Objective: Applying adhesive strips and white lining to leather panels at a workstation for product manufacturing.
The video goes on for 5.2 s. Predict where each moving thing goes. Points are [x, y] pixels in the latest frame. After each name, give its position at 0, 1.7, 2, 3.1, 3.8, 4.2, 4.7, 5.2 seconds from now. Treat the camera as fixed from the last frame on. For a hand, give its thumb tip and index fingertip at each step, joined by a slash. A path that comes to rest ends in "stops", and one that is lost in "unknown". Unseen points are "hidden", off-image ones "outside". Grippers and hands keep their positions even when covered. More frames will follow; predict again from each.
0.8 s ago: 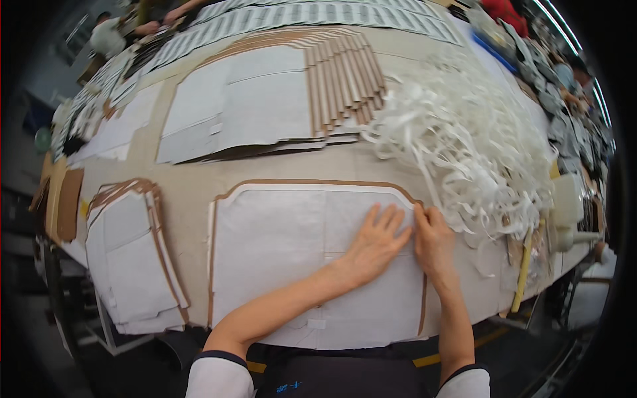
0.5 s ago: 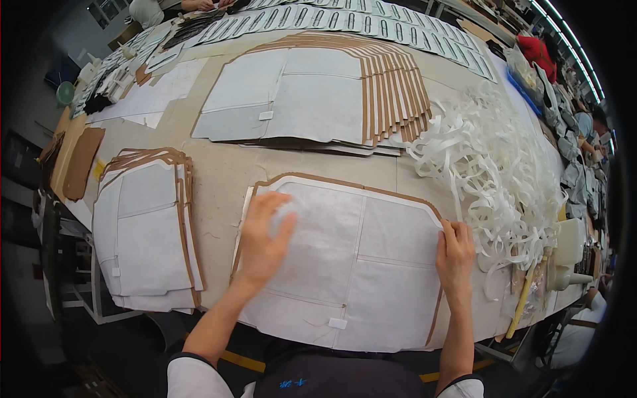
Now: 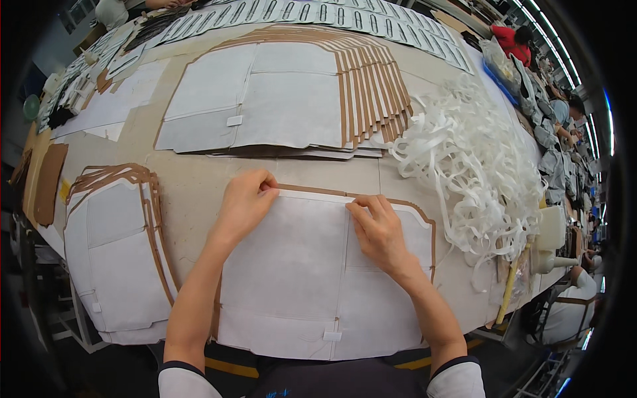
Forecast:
brown leather panel with white lining: [320, 271] [318, 251] [315, 252] [303, 257] [299, 261] [302, 265] [307, 270] [326, 278]
left hand: [277, 192]/[270, 181] [263, 192]/[260, 187] [263, 193]/[261, 188] [250, 197]/[247, 197] [230, 215]/[228, 213] [240, 209]/[235, 211] [237, 206]/[231, 209] [207, 274]/[204, 258]
right hand: [361, 222]/[353, 207] [351, 227]/[346, 204] [329, 228]/[324, 201] [290, 218]/[280, 192] [280, 220]/[266, 194] [275, 225]/[260, 198] [265, 229]/[251, 200] [425, 278]/[434, 260]

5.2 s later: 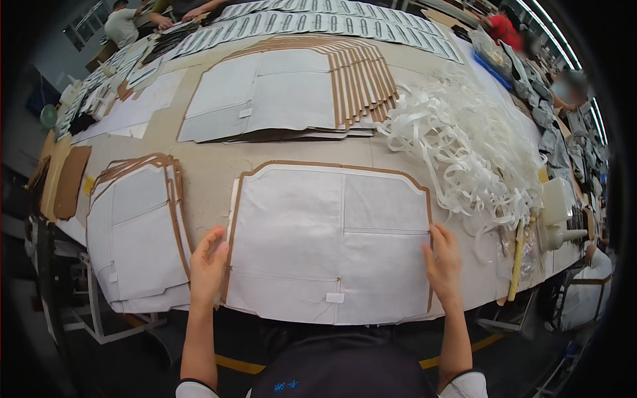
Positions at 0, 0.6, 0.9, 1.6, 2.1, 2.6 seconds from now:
brown leather panel with white lining: [328, 242] [334, 244] [341, 246] [109, 248] [118, 237] [118, 237]
brown leather panel with white lining: [261, 95] [261, 95] [261, 95] [261, 95] [260, 89] [270, 10]
left hand: [222, 240]/[220, 228] [232, 210]/[232, 212] [243, 224]/[236, 225] [57, 241]/[57, 240] [191, 185]/[190, 172] [242, 117]/[248, 110]
right hand: [426, 248]/[434, 228] [429, 255]/[427, 248] [427, 248]/[436, 241] [187, 217]/[192, 184] [293, 119]/[284, 111] [281, 5]/[282, 6]

